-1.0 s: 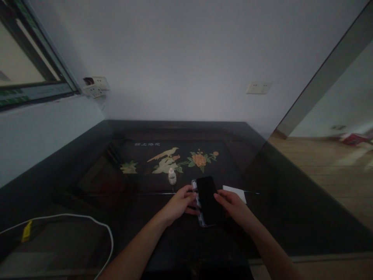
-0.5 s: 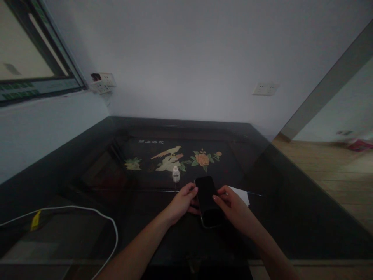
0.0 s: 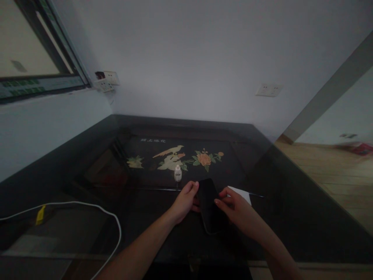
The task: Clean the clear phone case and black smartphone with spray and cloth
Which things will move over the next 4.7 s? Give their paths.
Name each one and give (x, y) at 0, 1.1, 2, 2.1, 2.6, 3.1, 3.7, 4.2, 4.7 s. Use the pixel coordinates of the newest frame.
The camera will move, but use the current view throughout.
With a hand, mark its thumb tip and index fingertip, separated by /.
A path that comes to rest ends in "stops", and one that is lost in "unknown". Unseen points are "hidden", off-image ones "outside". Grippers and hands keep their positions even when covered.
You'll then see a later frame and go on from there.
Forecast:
black smartphone: (210, 205) (212, 209) (208, 206) (209, 206) (212, 205) (211, 202) (210, 201) (208, 202) (204, 200)
clear patterned phone case: (209, 207) (212, 210) (208, 207) (209, 206) (212, 205) (211, 203) (210, 201) (208, 203) (204, 201)
left hand: (200, 182)/(199, 191) (202, 185)/(200, 192) (199, 180)/(199, 188) (200, 181)/(199, 188) (207, 192)/(209, 194) (209, 226)/(208, 204) (208, 226)/(206, 204) (205, 196)/(201, 198) (198, 192)/(197, 191)
right hand: (215, 200)/(220, 201) (211, 184)/(208, 188) (219, 226)/(207, 216) (220, 225)/(208, 217) (223, 222)/(211, 214) (220, 219)/(212, 215) (216, 219)/(213, 218) (214, 218)/(210, 219) (210, 217)/(211, 198)

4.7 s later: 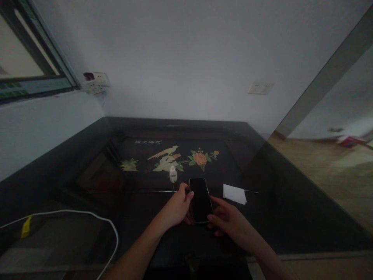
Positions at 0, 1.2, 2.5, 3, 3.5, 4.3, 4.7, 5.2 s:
left hand: (194, 192)/(193, 191) (194, 192)/(191, 183) (191, 186)/(188, 185) (210, 191)/(192, 179) stops
right hand: (206, 216)/(207, 198) (207, 217)/(207, 198) (221, 163)/(217, 168) (219, 164)/(216, 169) (218, 164)/(215, 170) (216, 165)/(214, 172) (216, 165)/(213, 171) (210, 172)/(208, 177)

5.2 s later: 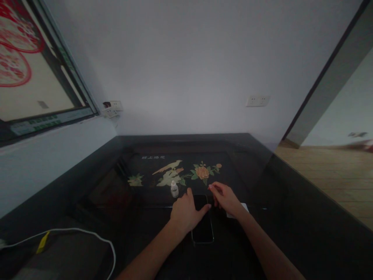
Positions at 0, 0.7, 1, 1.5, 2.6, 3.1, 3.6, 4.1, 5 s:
black smartphone: (202, 219) (200, 215) (201, 215) (204, 211) (206, 212) (204, 213) (206, 218) (208, 216) (213, 216)
clear patterned phone case: (202, 219) (200, 216) (201, 215) (204, 211) (206, 213) (203, 214) (205, 219) (206, 221) (207, 224)
left hand: (208, 205)/(192, 194) (207, 208)/(193, 196) (207, 208)/(195, 191) (193, 190)/(197, 189) (193, 188)/(199, 189) (193, 188)/(197, 186) (199, 194)/(198, 193) (200, 198)/(199, 197) (207, 201)/(203, 196)
right hand: (209, 187)/(209, 191) (204, 191)/(203, 203) (201, 202)/(200, 205) (202, 198)/(200, 203) (205, 205)/(200, 205) (203, 201)/(205, 196) (200, 204)/(199, 202) (202, 206)/(201, 206) (208, 207)/(208, 212)

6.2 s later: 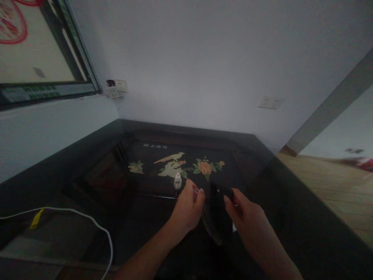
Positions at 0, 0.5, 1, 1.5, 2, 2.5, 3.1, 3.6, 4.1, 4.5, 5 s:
black smartphone: (221, 212) (219, 215) (214, 209) (216, 210) (217, 211) (217, 211) (222, 219) (218, 222) stops
clear patterned phone case: (207, 219) (205, 220) (190, 214) stops
folded white cloth: (235, 226) (235, 226) (235, 226) (235, 226) (235, 226) (235, 226) (235, 226) (235, 219) (242, 213) (247, 210) (247, 210)
left hand: (202, 190)/(200, 193) (205, 187)/(201, 190) (202, 186)/(197, 191) (200, 197)/(196, 187) (201, 197)/(194, 191) (218, 205)/(209, 177) (228, 260)/(223, 183) (223, 259)/(225, 194) (222, 253)/(224, 195) stops
right hand: (222, 199)/(222, 204) (220, 189)/(224, 199) (216, 187)/(213, 192) (216, 187)/(213, 189) (216, 186)/(213, 188) (216, 184)/(211, 193) (214, 188)/(209, 194) (230, 207)/(228, 207) (218, 207)/(217, 206) (219, 207)/(218, 209) (219, 208)/(218, 209)

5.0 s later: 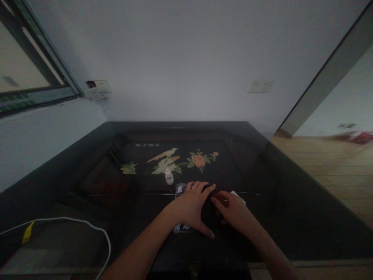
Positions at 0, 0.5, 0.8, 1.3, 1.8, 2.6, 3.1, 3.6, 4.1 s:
folded white cloth: (237, 198) (232, 203) (229, 205) (215, 192) stops
left hand: (215, 242)/(218, 186) (218, 237)/(219, 188) (166, 167)/(167, 172) (176, 180)/(172, 166) (175, 182)/(173, 178) (175, 183)/(173, 179) (173, 183)/(173, 179) (174, 183)/(175, 177) (174, 183)/(176, 176)
right hand: (212, 199)/(212, 200) (218, 194)/(218, 197) (227, 204)/(229, 203) (216, 188)/(217, 189) (211, 178)/(213, 180) (173, 176)/(170, 175) (171, 177)/(170, 175) (172, 177)/(170, 168) (172, 176)/(169, 168)

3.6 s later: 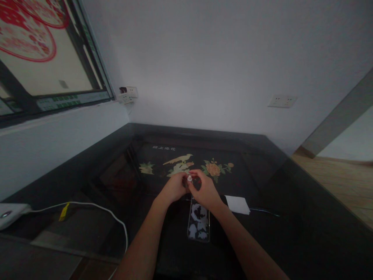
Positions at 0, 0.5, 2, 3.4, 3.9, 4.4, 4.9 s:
white spray nozzle with tube: (190, 178) (189, 178) (211, 160) (251, 174) (246, 174) (239, 179) (238, 182)
folded white cloth: (237, 205) (237, 205) (237, 205) (251, 208) (237, 207) (232, 202) (232, 203)
left hand: (191, 189)/(191, 183) (190, 188)/(192, 182) (193, 188)/(191, 181) (247, 205)/(245, 202) (233, 201)/(232, 196) (226, 200)/(231, 194) (226, 199)/(232, 195)
right hand: (190, 182)/(189, 173) (190, 181)/(188, 173) (211, 162)/(212, 158) (252, 171)/(253, 170) (247, 173)/(245, 171) (242, 176)/(238, 175) (240, 178)/(237, 178)

